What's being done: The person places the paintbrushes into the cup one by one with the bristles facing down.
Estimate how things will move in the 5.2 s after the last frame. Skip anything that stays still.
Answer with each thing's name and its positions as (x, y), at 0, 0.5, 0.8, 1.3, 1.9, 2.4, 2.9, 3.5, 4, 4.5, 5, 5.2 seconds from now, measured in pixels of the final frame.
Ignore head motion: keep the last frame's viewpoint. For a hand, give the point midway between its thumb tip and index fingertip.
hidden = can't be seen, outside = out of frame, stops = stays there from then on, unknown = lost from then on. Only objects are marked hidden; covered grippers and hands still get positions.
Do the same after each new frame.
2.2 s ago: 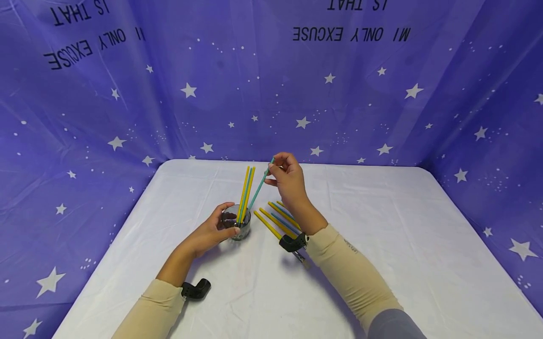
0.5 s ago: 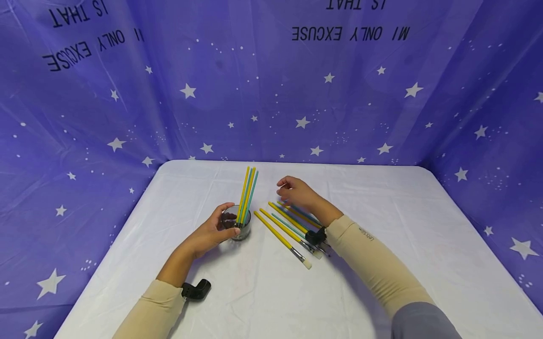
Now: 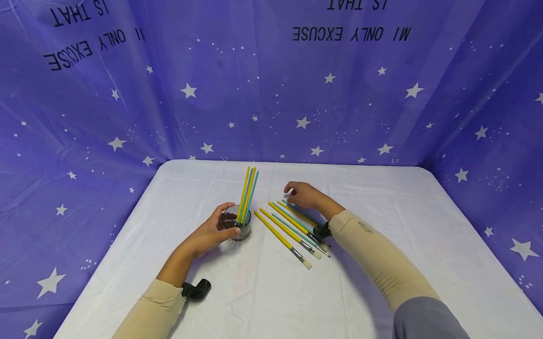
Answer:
teal paintbrush: (311, 218) (311, 218) (311, 218) (311, 218) (309, 215) (309, 212) (301, 211) (288, 208) (281, 203) (274, 179) (260, 187) (257, 193)
right hand: (286, 198) (286, 202) (287, 203) (287, 204) (289, 199) (289, 190) (289, 181) (286, 175) (287, 167) (290, 150) (276, 157) (269, 163)

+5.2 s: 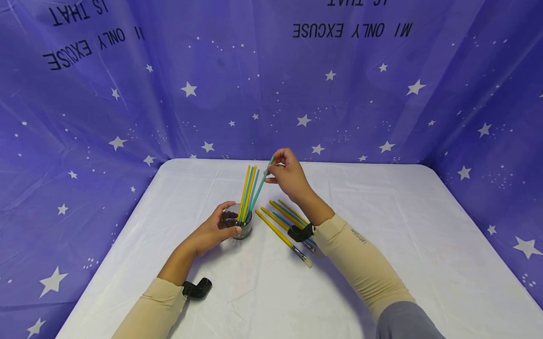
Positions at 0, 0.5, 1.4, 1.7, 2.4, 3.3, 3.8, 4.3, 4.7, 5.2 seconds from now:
thin yellow paintbrush: (303, 218) (303, 218) (303, 218) (303, 218) (303, 218) (303, 219) (306, 215) (303, 210) (299, 208) (291, 208)
right hand: (270, 162) (261, 174) (273, 185) (279, 192) (281, 203) (283, 202) (285, 194) (283, 185) (282, 179) (281, 173)

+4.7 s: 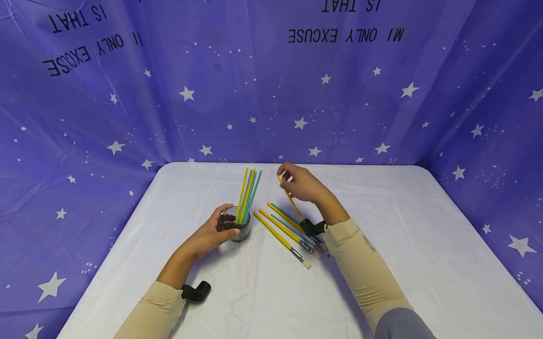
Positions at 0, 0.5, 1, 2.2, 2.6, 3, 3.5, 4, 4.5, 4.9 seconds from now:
thin yellow paintbrush: (296, 209) (288, 209) (280, 205) (258, 188) (252, 197) stops
right hand: (279, 181) (279, 175) (279, 170) (270, 160) (258, 175) (255, 180) (265, 180) (273, 194) (275, 203) (276, 205)

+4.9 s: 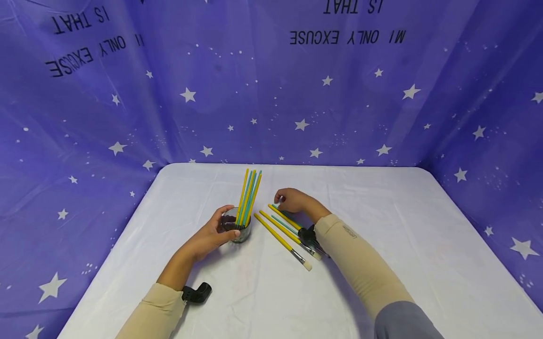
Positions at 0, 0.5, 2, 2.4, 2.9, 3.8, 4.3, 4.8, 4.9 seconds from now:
teal paintbrush: (299, 224) (299, 224) (301, 215) (296, 211) (282, 205) (265, 187) (254, 199) stops
right hand: (277, 207) (275, 208) (281, 190) (282, 181) (279, 168) (282, 156) (264, 174) stops

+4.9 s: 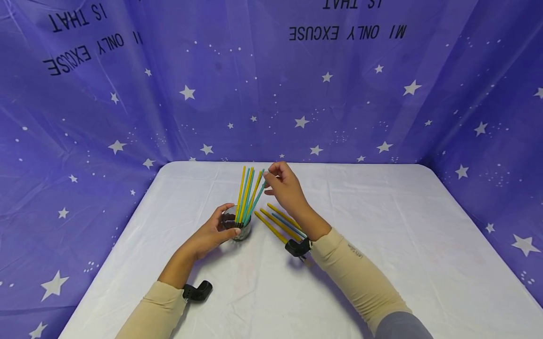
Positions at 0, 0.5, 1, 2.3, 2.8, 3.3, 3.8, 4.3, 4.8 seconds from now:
thick yellow paintbrush: (294, 226) (294, 226) (294, 226) (295, 225) (295, 224) (294, 216) (298, 210) (294, 207) (289, 202)
right hand: (266, 173) (272, 182) (272, 192) (271, 207) (271, 206) (272, 191) (279, 179) (282, 170) (291, 161)

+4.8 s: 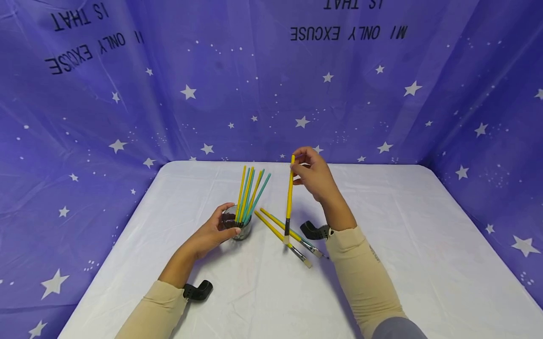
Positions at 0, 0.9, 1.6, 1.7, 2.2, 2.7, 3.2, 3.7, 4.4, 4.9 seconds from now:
thick yellow paintbrush: (289, 202) (280, 189) (263, 198) (262, 199) (257, 202) stops
right hand: (291, 161) (307, 160) (282, 172) (279, 174) (271, 181) (279, 182) (276, 199) (275, 211) (276, 216) (273, 216)

